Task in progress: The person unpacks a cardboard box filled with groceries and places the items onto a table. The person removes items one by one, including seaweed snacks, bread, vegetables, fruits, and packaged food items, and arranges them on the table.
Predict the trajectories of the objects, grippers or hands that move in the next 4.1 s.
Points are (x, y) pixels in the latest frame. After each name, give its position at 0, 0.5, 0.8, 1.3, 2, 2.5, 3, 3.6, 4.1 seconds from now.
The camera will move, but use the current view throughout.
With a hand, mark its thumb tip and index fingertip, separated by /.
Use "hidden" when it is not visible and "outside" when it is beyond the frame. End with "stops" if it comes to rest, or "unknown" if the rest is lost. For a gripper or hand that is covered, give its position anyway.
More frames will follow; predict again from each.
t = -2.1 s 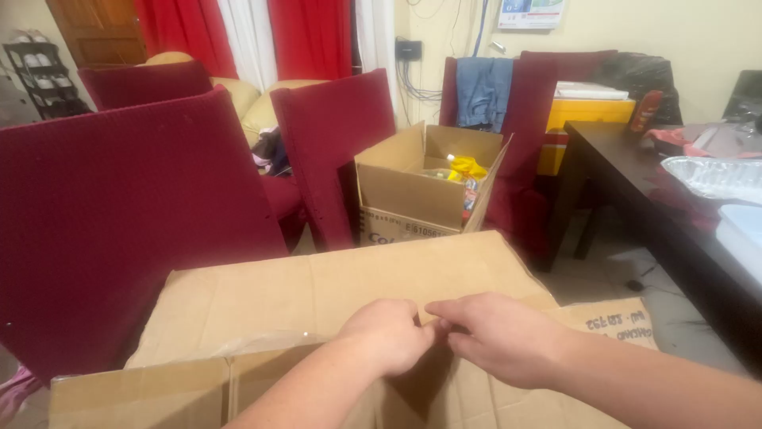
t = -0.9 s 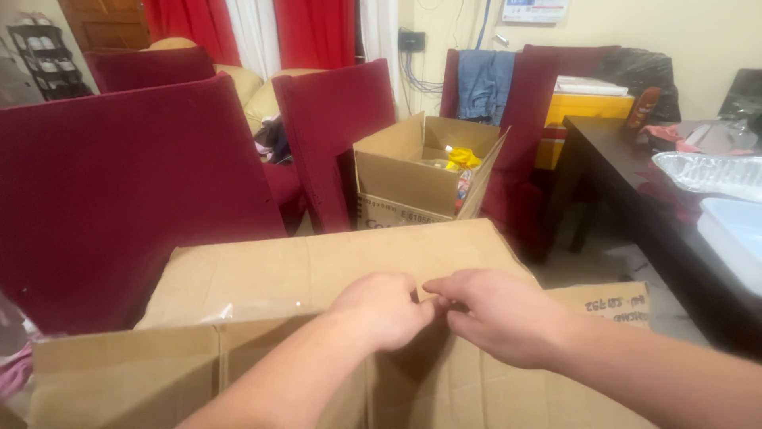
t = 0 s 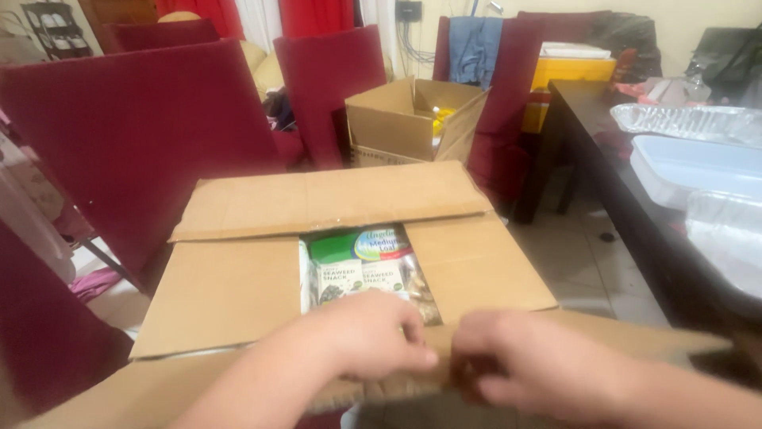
large cardboard grocery box: (345, 298) (353, 298) (343, 288) (343, 288) (328, 302) (335, 252) (382, 230) (403, 225) (408, 228)
left hand: (429, 365)/(412, 352) (387, 427)/(389, 413) (389, 382)/(383, 354) (399, 301)/(391, 281) (388, 263)/(387, 277) (408, 212)/(380, 188) (445, 185)/(417, 161) (445, 170)/(423, 136) (437, 166)/(417, 137)
right hand: (483, 390)/(466, 381) (479, 407)/(456, 388) (449, 349)/(425, 319) (433, 318)/(420, 307) (457, 374)/(447, 373) (495, 331)/(481, 329) (601, 252)/(577, 229) (584, 267)/(564, 239) (552, 279)/(544, 251)

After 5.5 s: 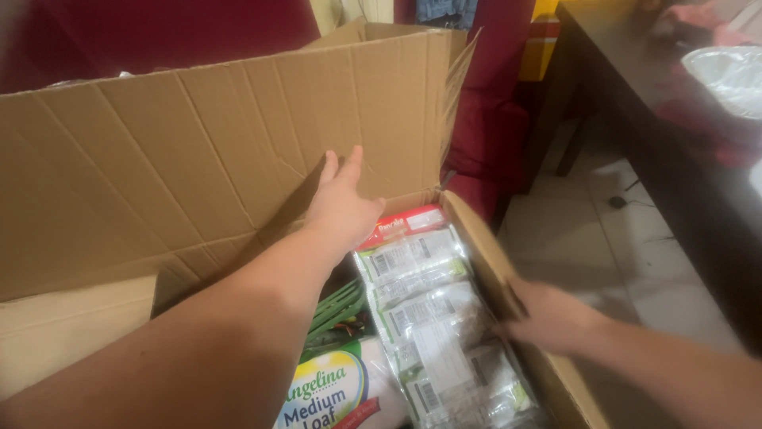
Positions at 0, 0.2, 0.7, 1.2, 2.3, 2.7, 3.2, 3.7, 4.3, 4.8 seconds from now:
large cardboard grocery box: (274, 310) (267, 310) (266, 334) (314, 362) stops
light green seaweed three-pack: (438, 328) (438, 328) (438, 328) (444, 325) outside hidden hidden hidden hidden hidden
left hand: (379, 204)/(353, 146) (380, 206)/(353, 153) (357, 220)/(339, 185) (397, 284)/(405, 284) outside/(761, 253) outside unknown
right hand: (496, 328)/(511, 280) (471, 291)/(463, 237) (465, 347)/(429, 306) (457, 347)/(410, 298) outside unknown

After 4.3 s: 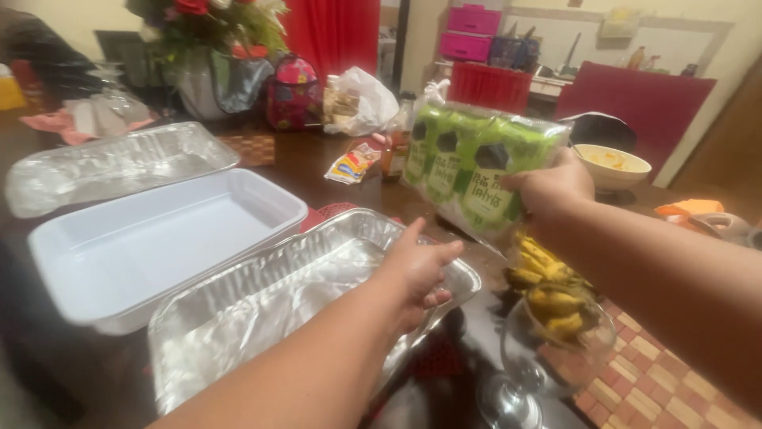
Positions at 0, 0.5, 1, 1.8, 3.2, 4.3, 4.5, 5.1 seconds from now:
light green seaweed three-pack: (476, 167) (475, 214) (465, 219) (445, 212) stops
clear bag of tan crackers: outside outside outside outside outside outside outside (450, 289)
left hand: (461, 246)/(421, 222) (500, 256)/(465, 233) (493, 257)/(460, 235) outside outside unknown
right hand: (504, 176)/(523, 156) (528, 230)/(535, 226) (505, 221)/(509, 183) outside unknown

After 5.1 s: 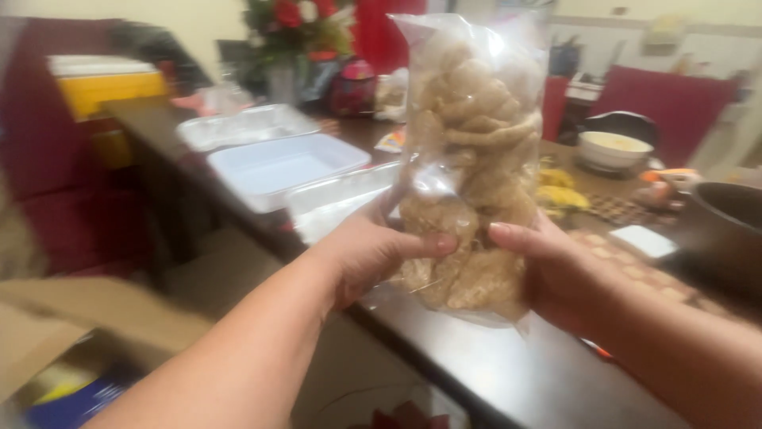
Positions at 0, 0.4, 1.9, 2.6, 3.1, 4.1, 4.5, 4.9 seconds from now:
clear bag of tan crackers: (470, 173) (649, 197) (624, 251) stops
white and green Crispy Seaweed Snack pack: outside outside outside outside outside outside outside (263, 271)
left hand: (454, 244)/(444, 182) (598, 241)/(552, 174) (571, 293)/(560, 283) (299, 353)/(295, 343) outside outside outside (236, 223)/(243, 206)
right hand: (495, 228)/(471, 184) (649, 198)/(604, 217) (547, 248)/(541, 241) (261, 305)/(261, 311) outside outside outside/(165, 423) (364, 259)/(350, 268)

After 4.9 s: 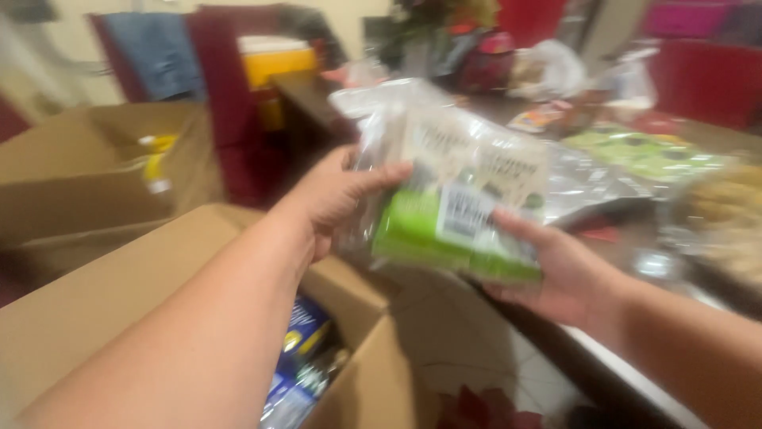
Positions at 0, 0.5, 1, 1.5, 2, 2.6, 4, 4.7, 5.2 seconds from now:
white and green Crispy Seaweed Snack pack: (458, 197) (709, 87) outside (700, 113) (674, 153) (679, 151) hidden hidden hidden
left hand: (407, 166)/(399, 157) (705, 97)/(670, 106) (729, 67)/(710, 79) (686, 122)/(645, 120) (663, 172)/(618, 154) (667, 179)/(614, 150) (403, 229)/(402, 223) (123, 399)/outside outside
right hand: (498, 214)/(478, 223) outside/(726, 128) outside (727, 115)/(723, 117) (690, 163)/(680, 173) (696, 169)/(689, 181) (404, 224)/(392, 216) (150, 391)/(151, 361) outside/(110, 409)

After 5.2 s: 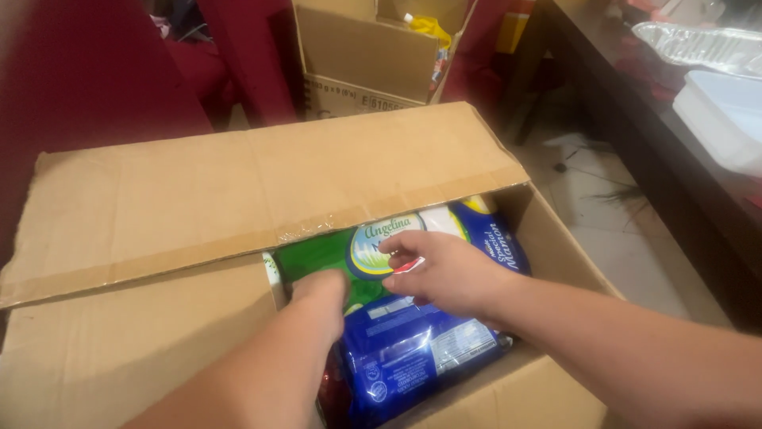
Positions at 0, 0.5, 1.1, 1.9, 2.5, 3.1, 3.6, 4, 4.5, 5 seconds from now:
green and white Angelina bread loaf: (369, 256) (375, 260) (375, 262) (459, 247) (669, 254) outside hidden hidden hidden hidden
left hand: (346, 265)/(327, 283) (340, 269)/(313, 290) (353, 266)/(319, 288) (500, 239)/(398, 274) (714, 337)/(597, 288) outside unknown
right hand: (385, 285)/(382, 253) (399, 289)/(397, 261) (412, 288)/(405, 258) (541, 252)/(494, 295) (748, 226)/(672, 196) unknown

